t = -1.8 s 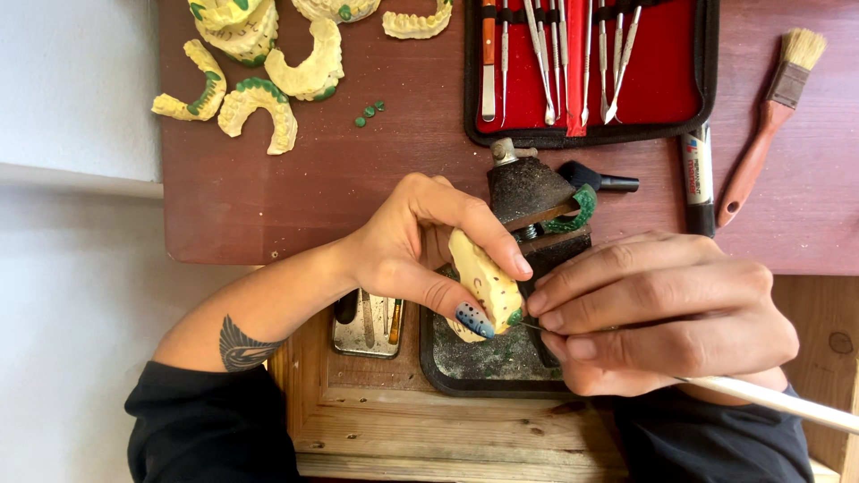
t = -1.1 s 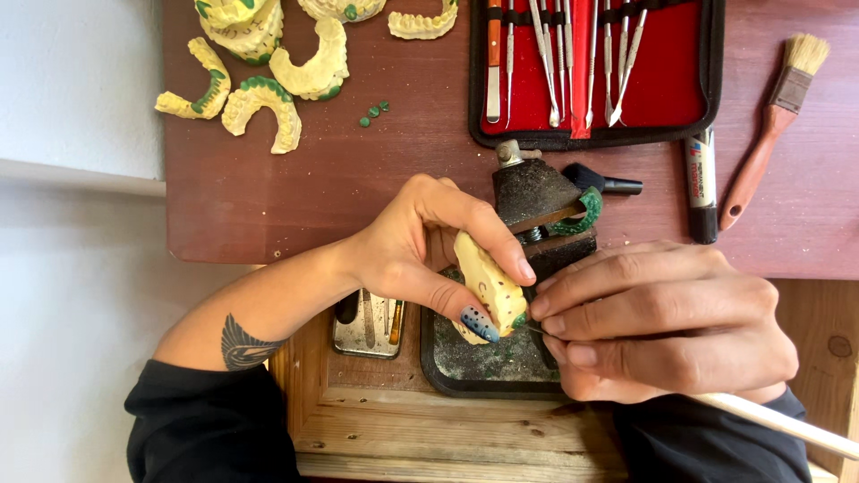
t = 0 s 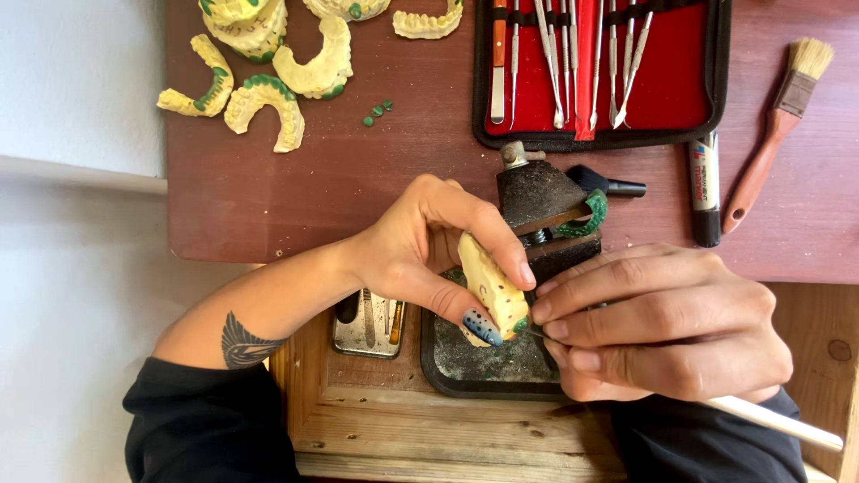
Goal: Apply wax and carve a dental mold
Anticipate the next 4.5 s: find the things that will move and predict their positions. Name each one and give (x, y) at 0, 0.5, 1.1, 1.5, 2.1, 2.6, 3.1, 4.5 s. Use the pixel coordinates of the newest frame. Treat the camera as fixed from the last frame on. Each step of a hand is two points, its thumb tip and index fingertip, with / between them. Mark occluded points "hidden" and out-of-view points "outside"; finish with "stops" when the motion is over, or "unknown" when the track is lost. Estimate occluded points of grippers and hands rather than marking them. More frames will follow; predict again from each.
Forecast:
silver craft knife: (705, 398) (700, 398) (697, 398) (695, 397) (694, 397) (691, 394) (693, 404) (683, 393)
right hand: (550, 365)/(585, 368) (551, 368)/(585, 369) (546, 363)/(581, 371) (545, 367)/(584, 367) (539, 361)/(579, 363) (547, 361)/(587, 362) (556, 350)/(594, 366) (554, 349)/(589, 353)

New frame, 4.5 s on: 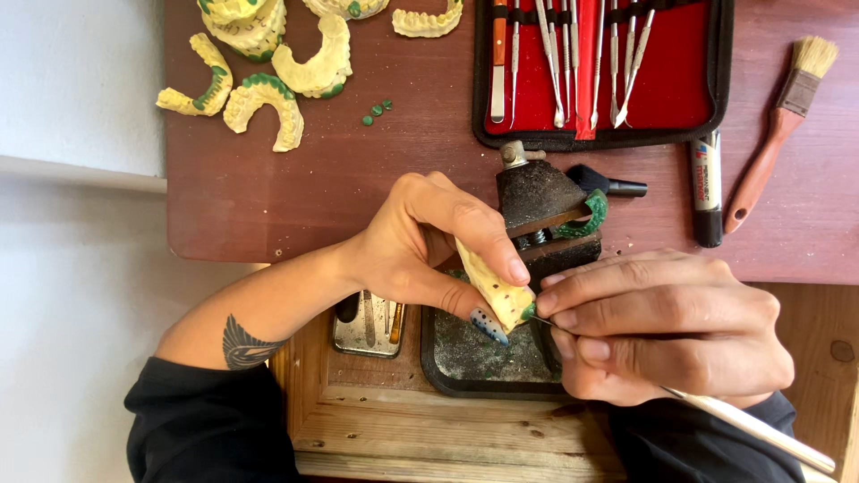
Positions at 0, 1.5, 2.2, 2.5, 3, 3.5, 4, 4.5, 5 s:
yellow dental mold with a green wax tooth: (498, 293) (498, 296) (497, 320) (496, 323) (496, 317) stops
silver craft knife: (685, 396) (683, 400) (688, 406) (684, 414) (681, 410) (677, 406) (677, 407) (669, 407) (665, 411)
left hand: (482, 320)/(519, 271) (480, 322)/(517, 276) (489, 333)/(512, 302) (486, 334)/(511, 305) (488, 335)/(511, 300) (484, 331)/(510, 294) stops
right hand: (554, 350)/(590, 354) (550, 348)/(597, 360) (563, 349)/(603, 374) (551, 362)/(587, 372) stops

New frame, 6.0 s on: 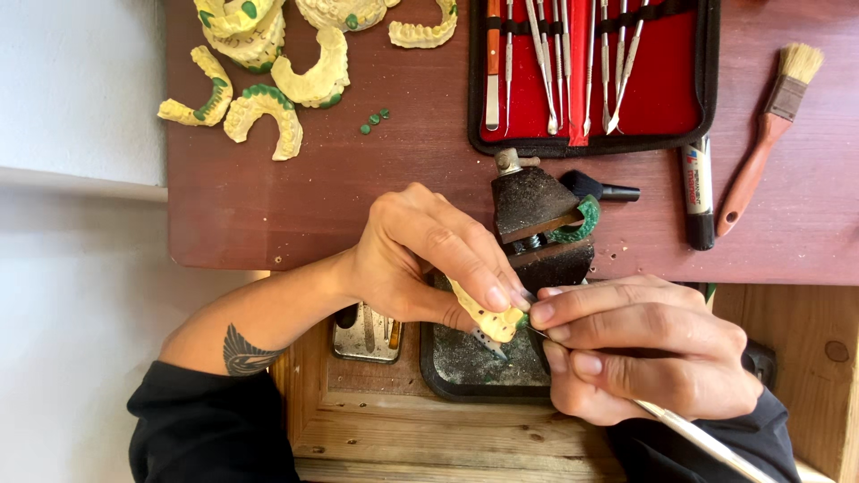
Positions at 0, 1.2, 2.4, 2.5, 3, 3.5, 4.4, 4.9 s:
yellow dental mold with a green wax tooth: (491, 318) (487, 329) (489, 329) (489, 329) (488, 285) (484, 305) (519, 312) (511, 315)
silver craft knife: (658, 411) (659, 411) (655, 414) (655, 414) (692, 410) (645, 378) (651, 388) (640, 378)
left hand: (484, 335)/(501, 300) (483, 338)/(500, 313) (489, 339)/(502, 315) (490, 338)/(501, 315) (466, 322)/(508, 249) (465, 333)/(515, 257) (476, 430)/(497, 320) (518, 374)/(493, 336)
right hand: (541, 345)/(587, 371) (546, 353)/(585, 373) (546, 355)/(586, 371) (547, 355)/(587, 373) outside/(615, 386) (535, 377)/(562, 347) (533, 347)/(597, 351) (529, 338)/(597, 341)

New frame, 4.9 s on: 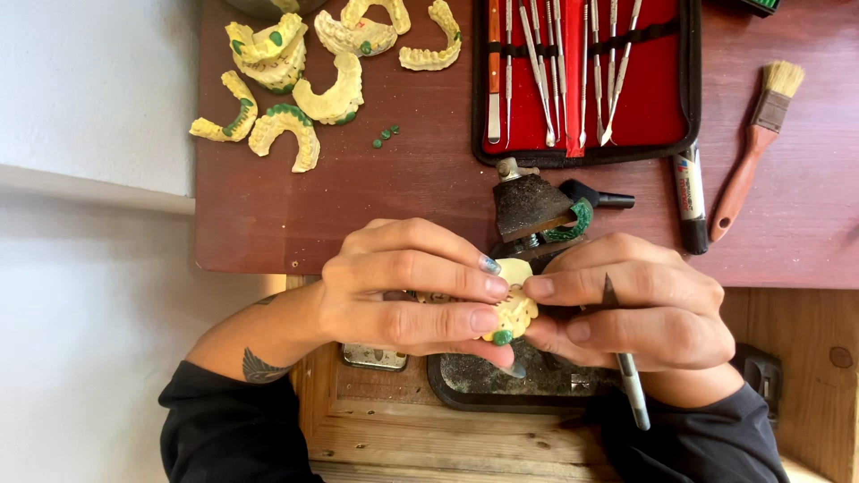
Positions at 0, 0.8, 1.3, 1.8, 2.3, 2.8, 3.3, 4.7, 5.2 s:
yellow dental mold with a green wax tooth: (507, 303) (500, 309) (495, 322) (501, 316) stops
silver craft knife: (625, 360) (628, 357) (715, 376) (651, 392) (650, 411) (655, 415) (655, 415) (659, 421) (667, 413)
left hand: (514, 358)/(489, 318) (515, 358)/(494, 294) (497, 369)/(510, 303) (502, 350)/(526, 294) stops
right hand: (525, 327)/(585, 327) (526, 328)/(585, 325) (682, 384)/(636, 357) (546, 372)/(574, 369) (536, 370)/(570, 379) (523, 361)/(569, 374) (521, 358)/(568, 374) (524, 357)/(569, 374) (540, 356)/(576, 374)

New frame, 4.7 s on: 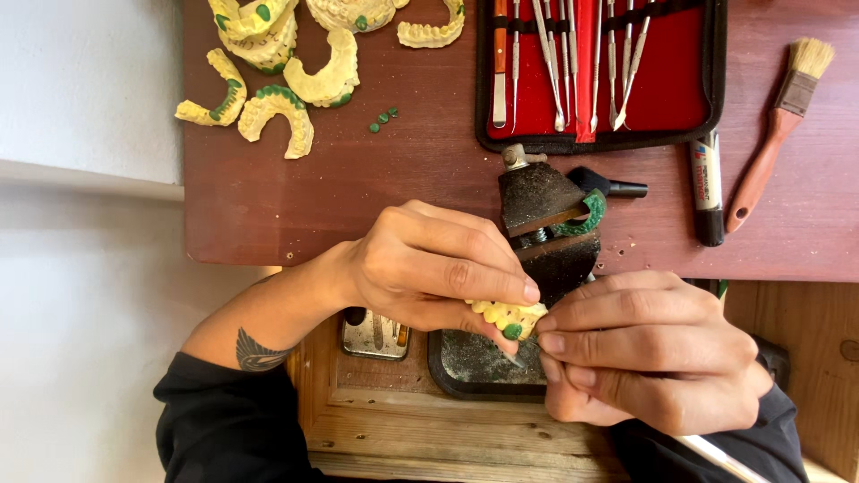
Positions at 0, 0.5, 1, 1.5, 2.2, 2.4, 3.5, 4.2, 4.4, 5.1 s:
silver craft knife: (675, 435) (684, 427) (696, 384) (697, 395) (700, 407) (699, 407) (695, 392) (692, 390) (694, 393) (698, 387)
left hand: (508, 348)/(531, 295) (506, 349)/(531, 297) (495, 343)/(529, 290) (496, 347)/(530, 294) (496, 348)/(530, 296) (498, 348)/(531, 299) (493, 345)/(532, 301) (489, 346)/(531, 301) stops
right hand: (530, 361)/(578, 380) (547, 362)/(585, 381) (554, 351)/(586, 368) (545, 359)/(580, 376) (547, 355)/(571, 378) (547, 351)/(574, 375) (549, 350)/(593, 367) (547, 356)/(595, 370) (548, 362)/(593, 366) (553, 356)/(596, 367)

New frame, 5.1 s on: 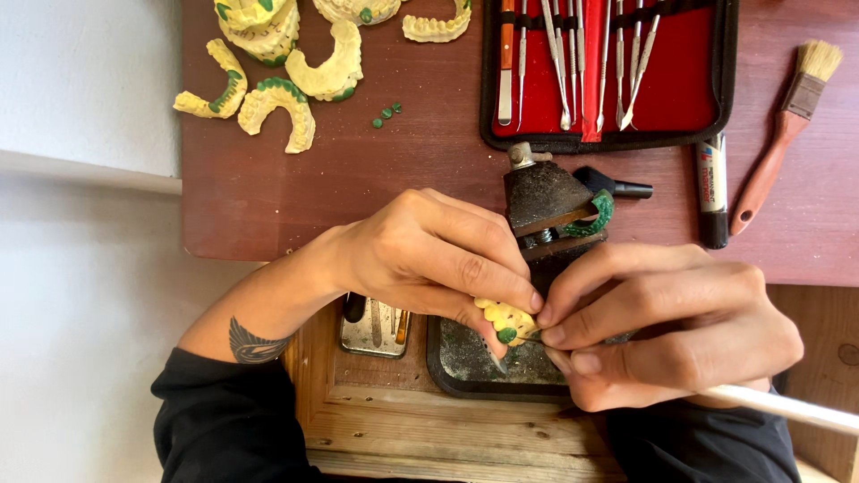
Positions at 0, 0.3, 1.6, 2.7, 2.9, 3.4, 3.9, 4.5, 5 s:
silver craft knife: (707, 390) (701, 382) (663, 386) (636, 348) (633, 346) (634, 345) (647, 351) (647, 358) (648, 360)
left hand: (492, 341)/(535, 303) (499, 350)/(537, 301) (500, 350)/(514, 295) (513, 356)/(503, 316) (516, 362)/(506, 311) (514, 350)/(507, 292) (506, 361)/(509, 297) (503, 363)/(508, 293) (503, 359)/(512, 289)
right hand: (560, 358)/(602, 369) (562, 351)/(596, 360) (625, 476)/(584, 399) (536, 330)/(551, 324) (532, 324)/(547, 320) (532, 319)/(555, 322) (541, 322)/(579, 333) (539, 327)/(578, 338) (541, 331)/(580, 340)

